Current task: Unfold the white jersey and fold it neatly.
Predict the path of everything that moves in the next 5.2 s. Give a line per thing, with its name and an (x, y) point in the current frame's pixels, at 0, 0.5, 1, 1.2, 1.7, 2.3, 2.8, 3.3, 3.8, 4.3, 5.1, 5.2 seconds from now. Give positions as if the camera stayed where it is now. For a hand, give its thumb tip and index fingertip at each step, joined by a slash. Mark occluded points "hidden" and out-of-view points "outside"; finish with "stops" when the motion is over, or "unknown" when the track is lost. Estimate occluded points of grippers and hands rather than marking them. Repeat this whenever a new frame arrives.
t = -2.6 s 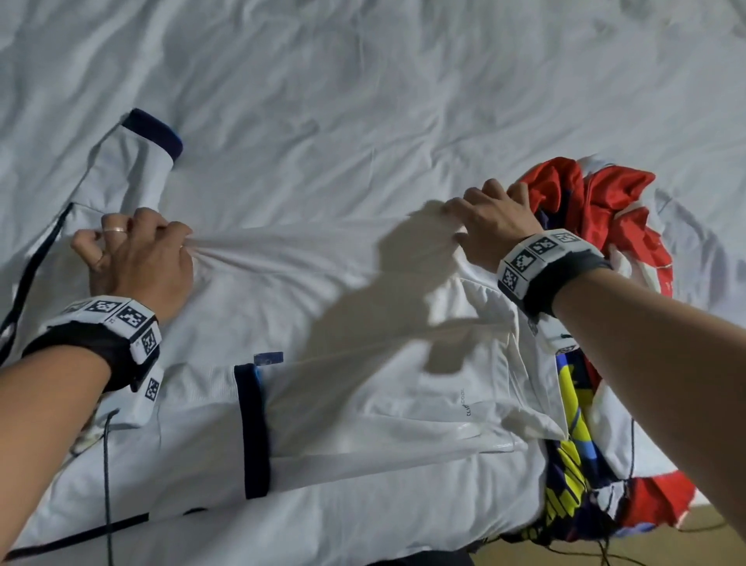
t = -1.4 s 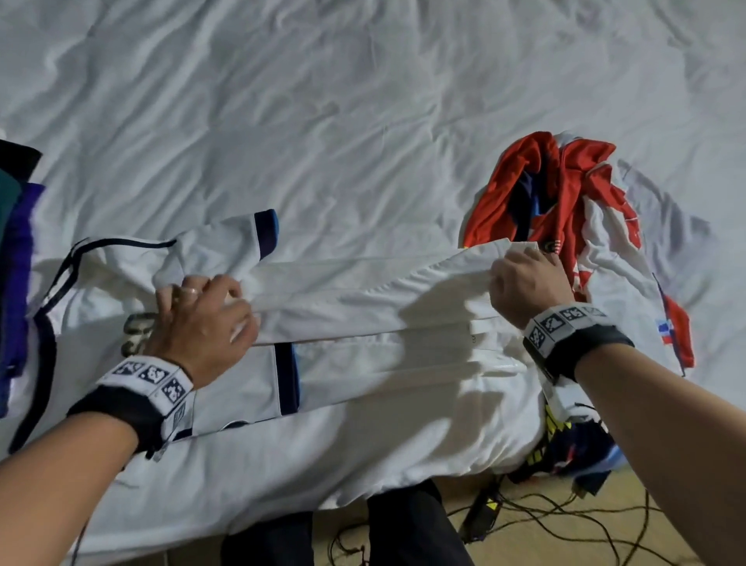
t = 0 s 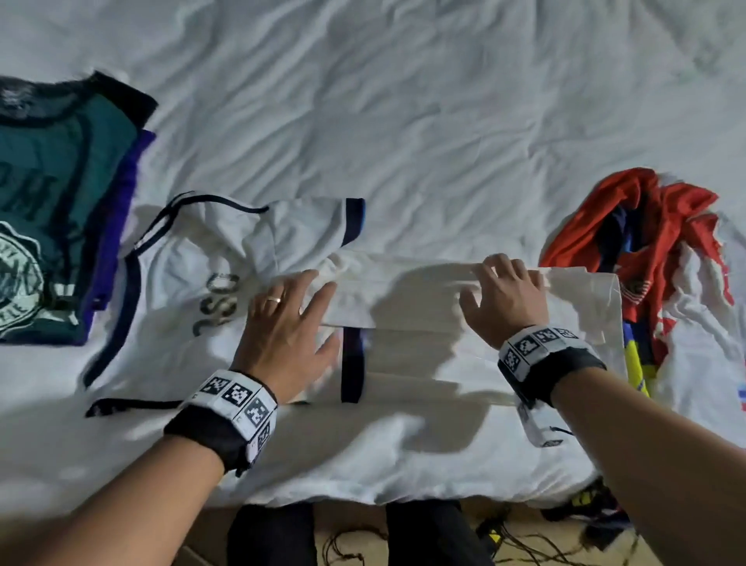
white jersey with navy trim: (356, 313) (244, 328) (175, 333) (221, 339) (258, 345) (245, 329) (228, 320) (240, 322) (258, 322) (288, 318) (338, 309) (338, 309)
left hand: (335, 335)/(327, 292) (169, 381)/(162, 331) (107, 323)/(132, 306) (163, 347)/(159, 330) (171, 393)/(181, 361) (158, 262)/(173, 224) (143, 252)/(159, 212) (169, 274)/(185, 252) (178, 260)/(185, 270) (201, 232)/(185, 235) (313, 335)/(310, 300) (373, 369)/(371, 336)
right hand: (466, 291)/(477, 279) (324, 236)/(343, 223) (149, 402)/(161, 371) (206, 382)/(219, 380) (255, 403)/(268, 396) (129, 362)/(168, 353) (126, 382)/(168, 373) (161, 405)/(160, 391) (312, 278)/(308, 287) (338, 252)/(346, 253) (388, 300)/(397, 275) (448, 300)/(448, 278)

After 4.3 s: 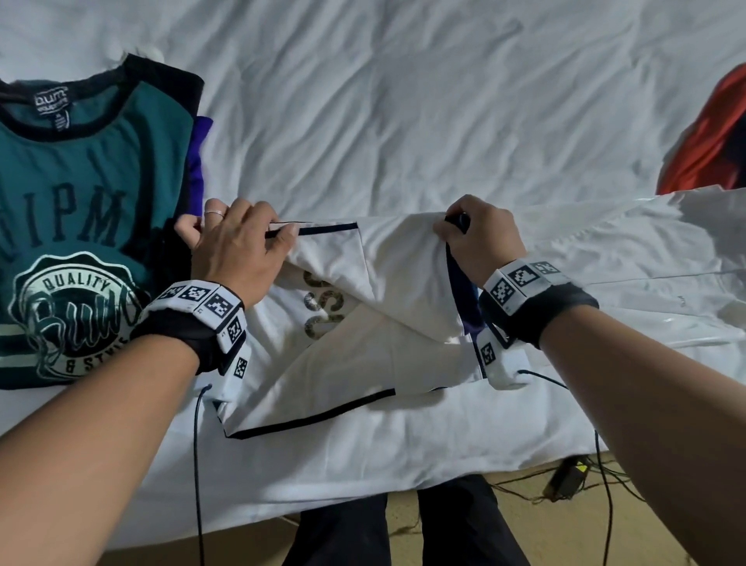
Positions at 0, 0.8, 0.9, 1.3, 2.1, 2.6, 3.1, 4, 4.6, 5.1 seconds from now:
white jersey with navy trim: (455, 303) (525, 284) (525, 284) (610, 288) outside (456, 361) (231, 398) (352, 317) (385, 252) (379, 377)
left hand: (292, 223)/(270, 229) (448, 315)/(428, 277) (518, 339)/(502, 304) (702, 378)/(687, 343) outside (442, 385)/(445, 397) (253, 417)/(231, 415) (298, 280)/(285, 224) (228, 232)/(229, 204) (260, 455)/(289, 433)
right hand: (442, 218)/(448, 218) (518, 262)/(512, 231) (581, 250)/(569, 225) (719, 221)/(706, 204) outside (431, 209)/(417, 211) (200, 257)/(214, 239) (440, 253)/(422, 205) (526, 206)/(557, 183) (488, 412)/(471, 395)

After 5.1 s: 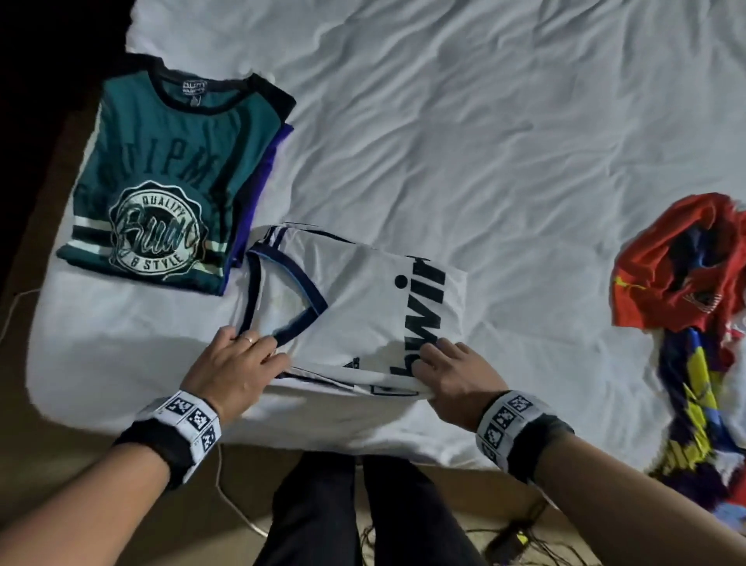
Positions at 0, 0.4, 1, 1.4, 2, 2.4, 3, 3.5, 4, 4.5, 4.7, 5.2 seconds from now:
white jersey with navy trim: (356, 313) (347, 332) (340, 333) (333, 338) (283, 303) (111, 232) (87, 98) (133, 115) (89, 109) (116, 154) (108, 133) (108, 133)
left hand: (246, 370)/(274, 361) (296, 360)/(297, 332) (319, 384)/(298, 408) (312, 365)/(307, 400) (222, 318)/(212, 293) outside (8, 31)/(6, 10) (101, 173)/(99, 191) (61, 173)/(69, 173) (79, 233)/(75, 232) (63, 205)/(61, 185) (290, 172)/(294, 167)
right hand: (432, 394)/(422, 374) (403, 314)/(404, 302) (380, 296)/(375, 255) (352, 292)/(358, 262) (334, 247)/(338, 227) (204, 208)/(216, 148) (146, 105)/(202, 61) (206, 197)/(230, 209) (173, 209)/(190, 214) (189, 266)/(201, 266) (208, 271)/(214, 272) (383, 249)/(385, 255)

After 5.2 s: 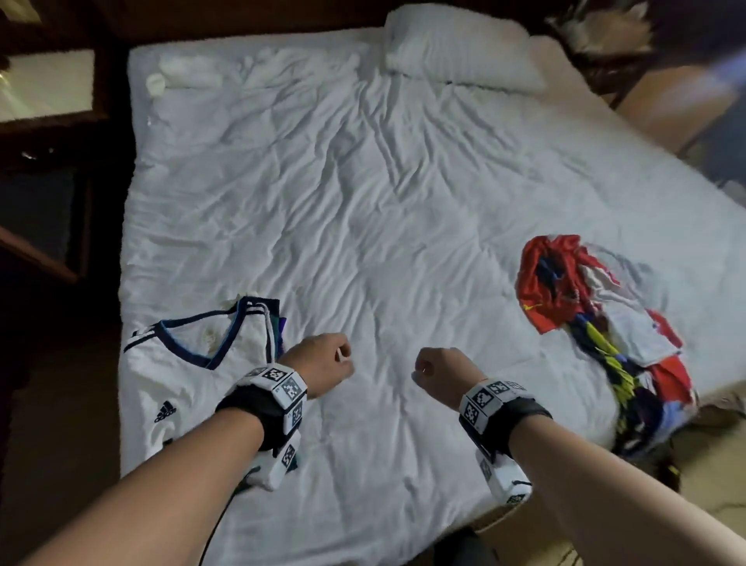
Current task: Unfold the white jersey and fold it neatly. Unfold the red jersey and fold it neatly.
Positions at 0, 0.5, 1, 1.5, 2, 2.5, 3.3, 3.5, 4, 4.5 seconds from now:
red jersey with blue and white panels: (612, 309) (612, 309) (591, 306) (637, 295) outside outside (727, 85) (686, 85) (706, 93) (729, 59)
left hand: (353, 362)/(349, 357) (580, 281)/(574, 283) (585, 260)/(573, 254) (611, 248)/(617, 212) outside/(736, 117) outside outside outside outside outside
right hand: (415, 373)/(418, 376) (626, 315)/(626, 322) (608, 277)/(609, 269) (671, 222)/(659, 231) outside outside outside outside outside outside

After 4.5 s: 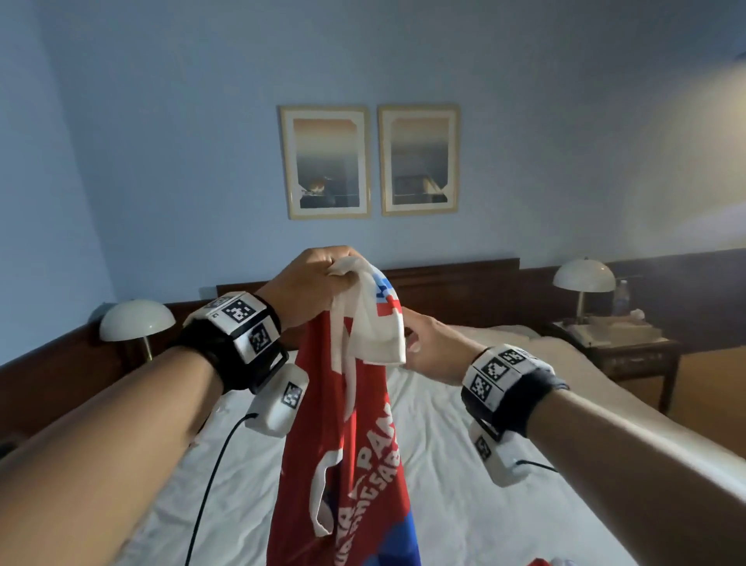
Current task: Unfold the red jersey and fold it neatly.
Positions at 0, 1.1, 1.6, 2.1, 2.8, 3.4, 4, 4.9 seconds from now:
red jersey with blue and white panels: (347, 443) (379, 451) (412, 472) (460, 508) (394, 507) (388, 510) (370, 441) outside
left hand: (355, 273)/(367, 279) (301, 282)/(316, 287) (365, 414)/(354, 387) (406, 427)/(412, 437) (330, 421)/(331, 421) (252, 428)/(271, 431) (268, 349)/(273, 351) outside
right hand: (395, 356)/(372, 329) (430, 378)/(438, 372) (416, 353)/(391, 357) (445, 384)/(451, 377) (506, 438)/(513, 446) (498, 426)/(496, 425) (465, 363)/(456, 366) outside

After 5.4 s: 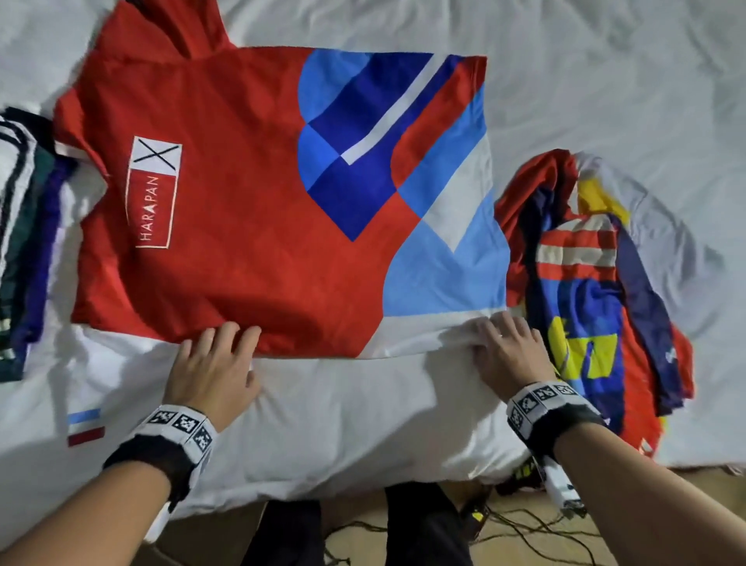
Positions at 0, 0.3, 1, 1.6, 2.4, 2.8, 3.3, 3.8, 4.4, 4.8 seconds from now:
red jersey with blue and white panels: (286, 204) (288, 210) (261, 232) (203, 245) (207, 275) (210, 246) (225, 244) (215, 235) (247, 228) (268, 230)
left hand: (245, 384)/(246, 341) (234, 372)/(246, 358) (93, 375)/(74, 368) (53, 434)/(39, 458) (78, 489)/(73, 495) (36, 380)/(34, 387) (61, 265)/(52, 267) (40, 286)/(38, 300) (90, 365)/(72, 353) (236, 418)/(236, 381)
right hand: (483, 352)/(483, 335) (513, 357)/(512, 358) (280, 385)/(303, 387) (188, 422)/(199, 418) (179, 467)/(199, 458) (173, 336)/(192, 341) (53, 153)/(47, 150) (61, 174)/(64, 166) (294, 370)/(287, 342) (479, 388)/(472, 360)

